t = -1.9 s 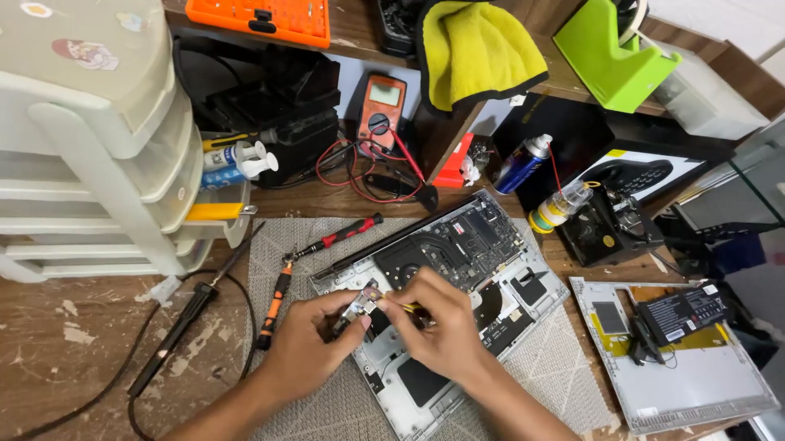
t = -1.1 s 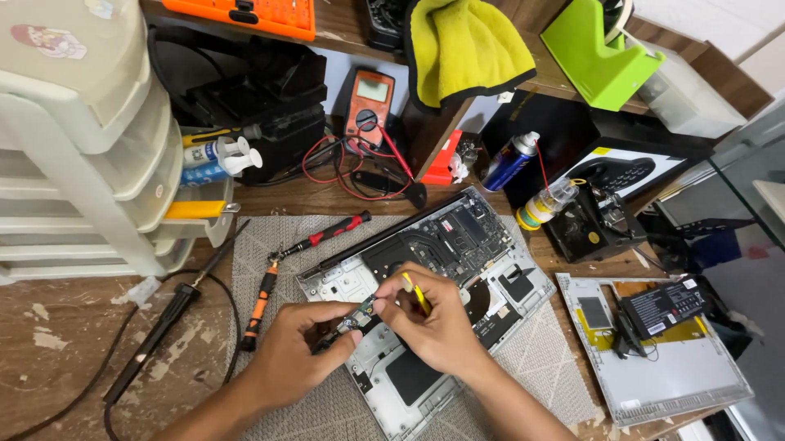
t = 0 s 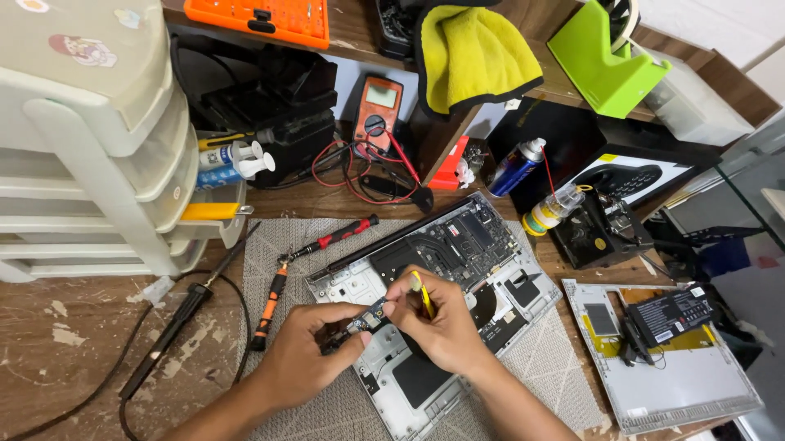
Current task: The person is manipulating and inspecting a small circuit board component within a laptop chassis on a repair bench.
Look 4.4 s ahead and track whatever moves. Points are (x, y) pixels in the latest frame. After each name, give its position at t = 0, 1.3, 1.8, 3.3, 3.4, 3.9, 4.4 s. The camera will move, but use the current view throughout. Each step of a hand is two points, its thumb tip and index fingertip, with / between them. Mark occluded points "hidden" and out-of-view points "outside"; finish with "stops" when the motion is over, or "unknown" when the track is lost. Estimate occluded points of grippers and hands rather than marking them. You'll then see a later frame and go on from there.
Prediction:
small narrow circuit board: (361, 323) (340, 297) (340, 300) (343, 318) (342, 316) (339, 314) (349, 318)
thin yellow-handled tool: (424, 298) (416, 308) (409, 296) (413, 312) (414, 312) (404, 320) (410, 320)
left hand: (371, 338)/(376, 334) (352, 310)/(360, 275) (354, 311)/(367, 275) (358, 330)/(365, 283) (355, 326)/(358, 277) (353, 326)/(364, 284) (368, 332)/(368, 276)
right hand: (384, 307)/(388, 311) (398, 304)/(384, 265) (399, 295)/(395, 281) (371, 307)/(371, 307) (370, 310)/(369, 311) (364, 316)/(364, 319) (363, 317)/(365, 315)

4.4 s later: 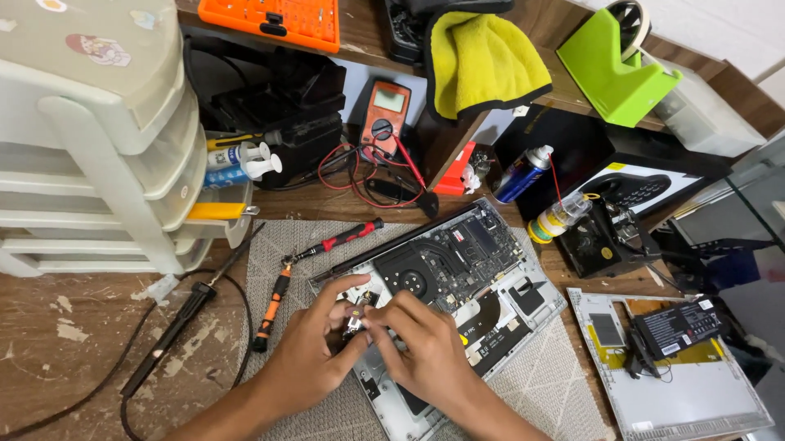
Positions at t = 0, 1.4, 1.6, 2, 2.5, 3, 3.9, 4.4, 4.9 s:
small narrow circuit board: (353, 322) (360, 314) (363, 318) (365, 310) (367, 316) (366, 318) (369, 318) (369, 318) (371, 325)
thin yellow-handled tool: (415, 326) (419, 317) (430, 309) (426, 310) (417, 320) (419, 314) stops
left hand: (372, 337)/(373, 280) (371, 340)/(368, 283) (380, 346)/(375, 287) (378, 362)/(363, 269) (381, 370)/(363, 260) (382, 365)/(361, 265) (383, 370)/(366, 266) (383, 370)/(369, 264) (384, 375)/(370, 272)
right hand: (368, 322)/(370, 320) (379, 319)/(377, 321) (390, 306)/(392, 314) (387, 309)/(384, 310) (376, 328)/(376, 328) (381, 317)/(386, 319) (375, 310)/(383, 312) (384, 306)/(390, 299) (384, 315)/(379, 306)

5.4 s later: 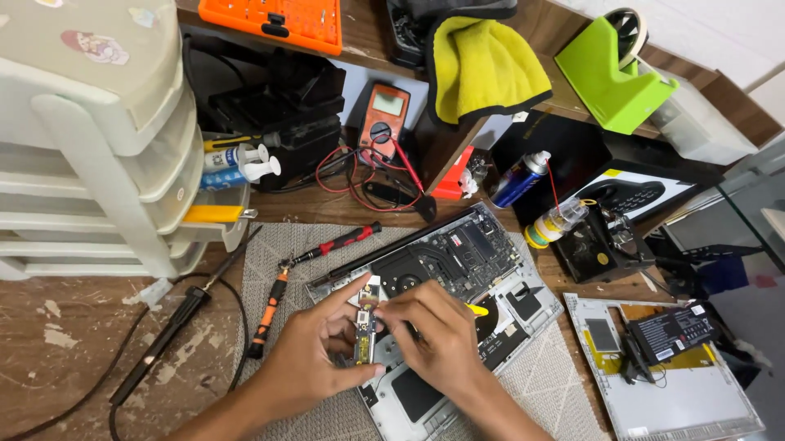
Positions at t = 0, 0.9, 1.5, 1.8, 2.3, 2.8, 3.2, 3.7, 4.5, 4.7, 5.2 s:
small narrow circuit board: (365, 323) (370, 330) (372, 334) (372, 333) (369, 332) (360, 319) (361, 319) (362, 320) (358, 310) (357, 307) (354, 293)
thin yellow-handled tool: (427, 311) (426, 307) (430, 306) (435, 301) (446, 296) (428, 322) (425, 323) (426, 323) (417, 331) (416, 323) (421, 321)
left hand: (382, 372)/(364, 270) (382, 381)/(374, 277) (386, 385)/(380, 284) (386, 386)/(381, 284) (386, 381)/(374, 284) (381, 371)/(356, 271) (380, 369)/(354, 270) (382, 370)/(358, 271) (373, 359)/(348, 265) (376, 358)/(345, 258) (354, 328)/(337, 255)
right hand: (377, 314)/(382, 315) (393, 301)/(392, 292) (390, 305)/(389, 304) (394, 302)/(395, 296) (401, 292)/(406, 289) (382, 332)/(385, 329) (383, 334)/(383, 331) (378, 335)/(382, 332) (373, 348)/(373, 344) (372, 334)/(374, 330) (373, 338)/(376, 334)

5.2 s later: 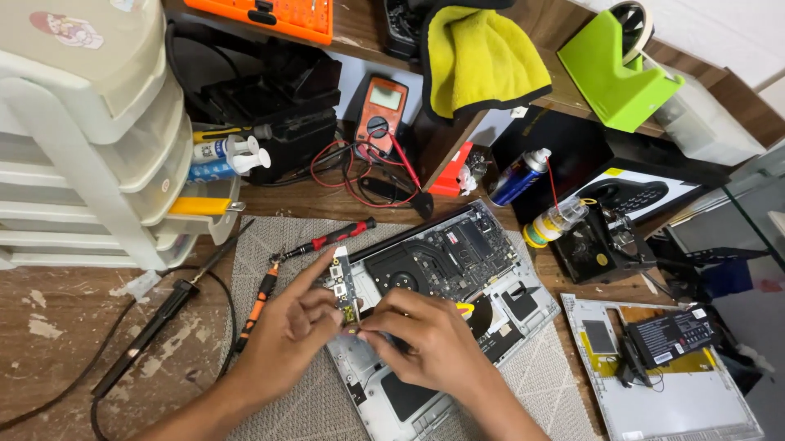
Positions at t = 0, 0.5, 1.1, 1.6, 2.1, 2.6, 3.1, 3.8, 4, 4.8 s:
small narrow circuit board: (343, 288) (330, 291) (324, 295) (322, 297) (320, 297) (321, 302) (332, 317) (323, 296) (324, 294) (336, 308)
thin yellow-handled tool: (408, 317) (407, 306) (383, 331) (400, 328) (399, 309) (401, 311) (386, 323) (394, 317) stops
left hand: (342, 324)/(328, 249) (350, 321)/(335, 265) (349, 318)/(333, 291) (345, 316)/(330, 295) (348, 321)/(329, 294) (349, 322)/(334, 301) (362, 345)/(349, 319) (351, 324)/(334, 290) (350, 324)/(329, 308) (358, 340)/(343, 326)
right hand: (358, 333)/(363, 330) (387, 305)/(385, 300) (352, 327)/(359, 320) (351, 325)/(365, 332) (380, 322)/(382, 290) (395, 315)/(384, 315) (373, 326)/(364, 328) (373, 316)/(365, 307) (374, 317)/(367, 307) (378, 318)/(372, 314)

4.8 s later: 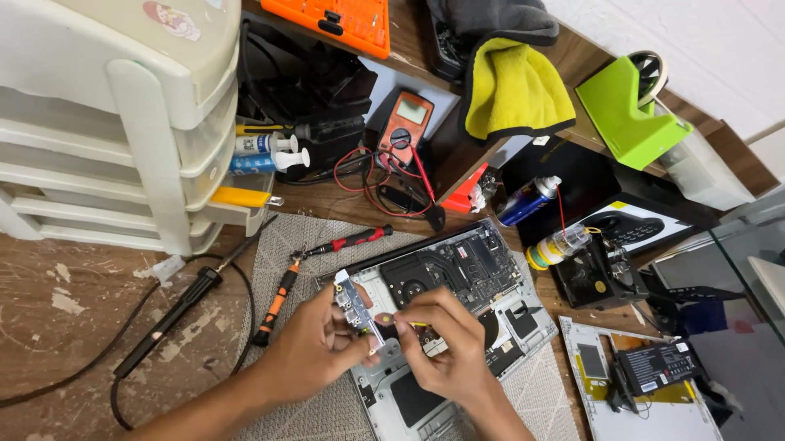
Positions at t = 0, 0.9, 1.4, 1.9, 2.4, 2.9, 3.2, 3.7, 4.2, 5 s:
small narrow circuit board: (356, 310) (356, 307) (345, 300) (338, 292) (348, 308) (358, 315) (358, 316) (363, 330) (360, 311) (348, 293)
thin yellow-handled tool: (420, 325) (429, 322) (431, 322) (438, 320) (428, 325) (424, 330) (430, 316) (431, 323) (422, 324) (414, 327)
left hand: (376, 343)/(361, 329) (367, 317)/(372, 311) (357, 308)/(351, 324) (349, 299)/(338, 312) (367, 325)/(366, 307) (367, 338)/(376, 307) (366, 336)/(375, 311) (373, 351)/(392, 305) (372, 329)/(374, 281) (361, 308)/(350, 306)

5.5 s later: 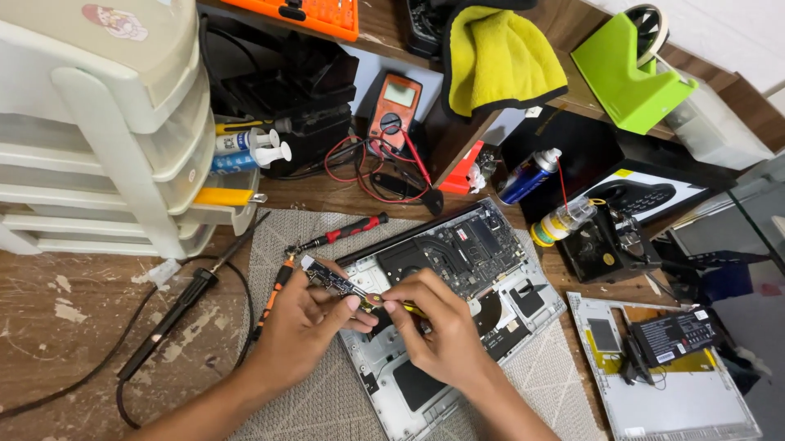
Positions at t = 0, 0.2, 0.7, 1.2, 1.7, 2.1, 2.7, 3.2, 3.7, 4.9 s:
small narrow circuit board: (337, 283) (347, 294) (349, 285) (361, 303) (342, 281) (361, 304) (339, 275) (353, 286) (356, 293) (367, 306)
left hand: (357, 303)/(348, 285) (364, 314)/(360, 293) (365, 307)/(358, 284) (367, 322)/(337, 259) (356, 300)/(322, 253) (372, 325)/(339, 271) (356, 296)/(340, 266) (360, 307)/(325, 256) (369, 320)/(344, 271) (361, 323)/(376, 322)

